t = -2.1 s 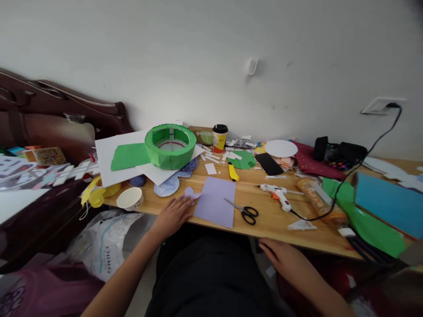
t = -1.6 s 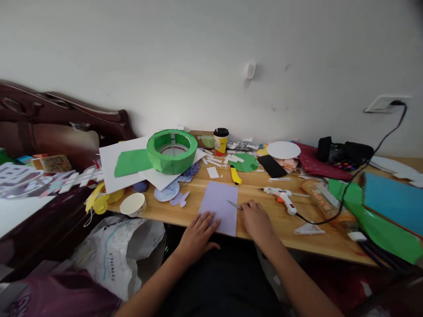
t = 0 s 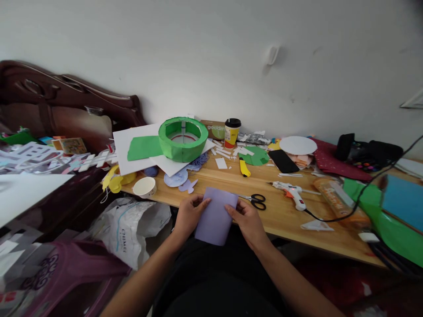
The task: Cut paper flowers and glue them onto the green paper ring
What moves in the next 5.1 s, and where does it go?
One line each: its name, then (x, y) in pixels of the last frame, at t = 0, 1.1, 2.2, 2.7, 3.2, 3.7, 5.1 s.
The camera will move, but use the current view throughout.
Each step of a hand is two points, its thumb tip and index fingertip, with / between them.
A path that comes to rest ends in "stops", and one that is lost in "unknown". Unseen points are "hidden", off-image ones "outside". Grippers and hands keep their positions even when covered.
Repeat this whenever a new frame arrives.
purple paper sheet: (216, 216) (217, 214) (231, 236) (194, 200) (218, 215) (221, 213) (227, 208)
left hand: (212, 200)/(212, 201) (211, 197)/(213, 199) (226, 210)/(230, 207) (179, 179)/(179, 180) (199, 196)/(197, 196) (204, 198)/(202, 200) (223, 200)/(220, 188)
right hand: (227, 206)/(226, 200) (227, 206)/(227, 199) (225, 213)/(222, 215) (267, 204)/(265, 207) (233, 202)/(237, 203) (235, 199)/(237, 196) (233, 191)/(234, 195)

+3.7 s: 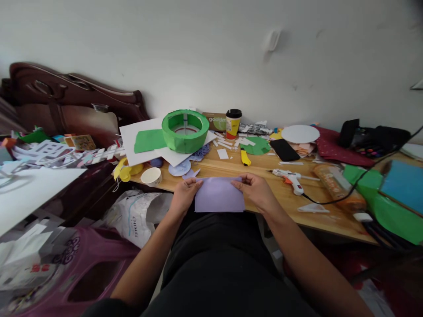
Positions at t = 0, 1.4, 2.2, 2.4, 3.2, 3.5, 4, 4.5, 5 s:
left hand: (204, 181)/(202, 184) (222, 184)/(219, 174) (235, 198)/(232, 181) (233, 198)/(231, 183) (238, 210)/(233, 185) (239, 211)/(234, 185) (223, 205)/(228, 190) (224, 209)/(227, 191) (223, 211)/(225, 191)
right hand: (231, 181)/(235, 180) (232, 177)/(233, 181) (232, 177)/(235, 186) (232, 179)/(233, 186) (236, 180)/(235, 181) (243, 192)/(238, 188) (242, 207)/(234, 202) (231, 199)/(223, 191) (218, 187)/(218, 180)

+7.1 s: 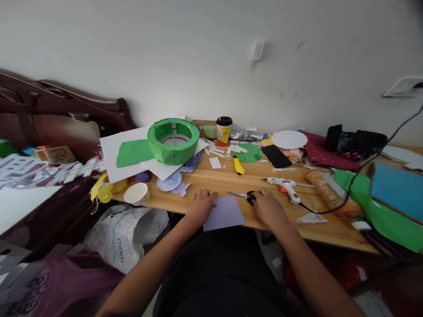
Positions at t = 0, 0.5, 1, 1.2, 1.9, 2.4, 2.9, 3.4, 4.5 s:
purple paper sheet: (224, 213) (218, 198) (218, 197) (206, 199) (226, 202) (224, 206) (191, 191) (200, 198) (208, 202)
black-handled scissors: (246, 196) (267, 197) (233, 228) (243, 227) (227, 242) (253, 224) (230, 239) (226, 226) (230, 228)
left hand: (214, 205)/(219, 199) (210, 199)/(208, 201) (212, 206)/(206, 199) (209, 209)/(205, 210) (205, 210)/(198, 201) (223, 227)/(225, 225) (205, 211)/(209, 217) (209, 222)/(215, 233) (218, 225)/(224, 238)
right hand: (255, 199)/(251, 196) (264, 205)/(264, 203) (226, 229)/(227, 215) (228, 234)/(232, 216) (226, 238)/(224, 223) (239, 215)/(244, 211) (230, 237)/(231, 231) (226, 229)/(227, 230) (230, 229)/(231, 235)

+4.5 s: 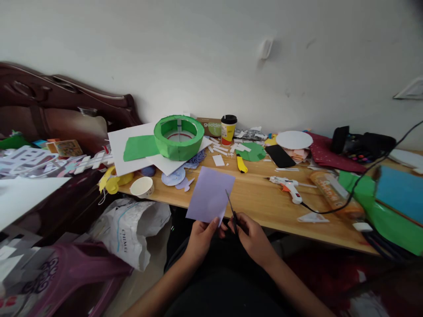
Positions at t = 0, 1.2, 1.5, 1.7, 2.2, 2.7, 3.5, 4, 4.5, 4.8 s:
purple paper sheet: (211, 195) (214, 195) (215, 194) (215, 194) (216, 193) (218, 193) (221, 181) (217, 188) (218, 185) (219, 184)
left hand: (220, 217)/(225, 229) (221, 208)/(227, 208) (223, 209)/(227, 211) (222, 210)/(226, 213) (217, 211)/(222, 219) (218, 213)/(219, 221) (202, 193)/(207, 191) (222, 194)/(222, 201) (224, 193)/(222, 203) (226, 194)/(221, 203)
right hand: (232, 221)/(232, 227) (234, 223)/(233, 227) (235, 223)/(234, 226) (235, 224)/(235, 225) (236, 224)/(235, 225) (238, 224)/(236, 223) (231, 221)/(227, 220) (229, 223)/(226, 220) (232, 221)/(228, 220) (234, 221)/(229, 219)

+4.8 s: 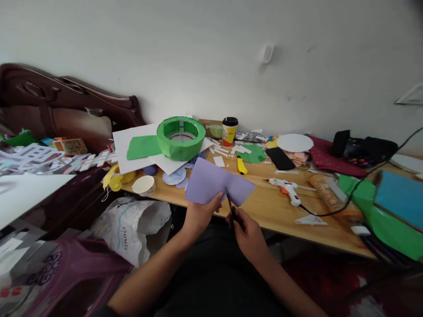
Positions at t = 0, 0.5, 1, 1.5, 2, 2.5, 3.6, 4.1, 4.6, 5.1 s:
purple paper sheet: (217, 183) (221, 180) (223, 182) (224, 179) (235, 184) (237, 184) (221, 183) (221, 191) (226, 194) (233, 195)
black-handled scissors: (232, 209) (235, 206) (235, 208) (235, 207) (236, 217) (245, 214) (239, 226) (236, 223) (236, 220) (241, 221)
left hand: (224, 193)/(219, 202) (226, 194)/(218, 194) (221, 194)/(216, 197) (220, 188)/(215, 196) (227, 191)/(224, 198) (230, 191)/(226, 201) (220, 193)/(219, 209) (216, 202)/(208, 220) (217, 207)/(210, 218) (220, 207)/(217, 218)
right hand: (232, 220)/(227, 217) (238, 218)/(232, 213) (239, 219)/(234, 214) (239, 217)/(235, 215) (231, 222)/(230, 223) (239, 224)/(240, 225) (234, 232)/(241, 241) (232, 232)/(235, 237) (236, 233)/(234, 234) (242, 232)/(239, 234)

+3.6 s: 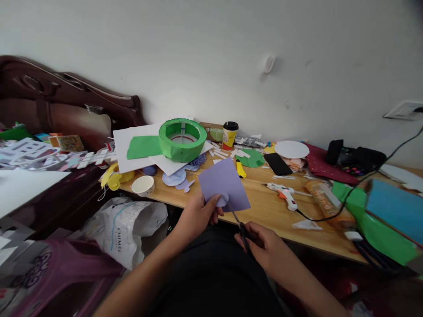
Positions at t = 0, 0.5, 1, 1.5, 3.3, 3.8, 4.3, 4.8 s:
purple paper sheet: (223, 185) (224, 193) (229, 196) (236, 197) (207, 189) (207, 191) (205, 186) (217, 193)
black-handled scissors: (241, 228) (237, 225) (237, 222) (242, 223) hidden hidden (290, 155) (229, 224)
left hand: (223, 194)/(221, 211) (219, 204)/(210, 221) (220, 208)/(213, 219) (223, 208)/(219, 219) (204, 191)/(205, 195) (203, 192)/(205, 195) (201, 188)/(204, 189) (209, 193)/(210, 197)
right hand: (235, 234)/(242, 243) (234, 234)/(236, 239) (237, 234)/(235, 236) (243, 234)/(239, 236) unknown

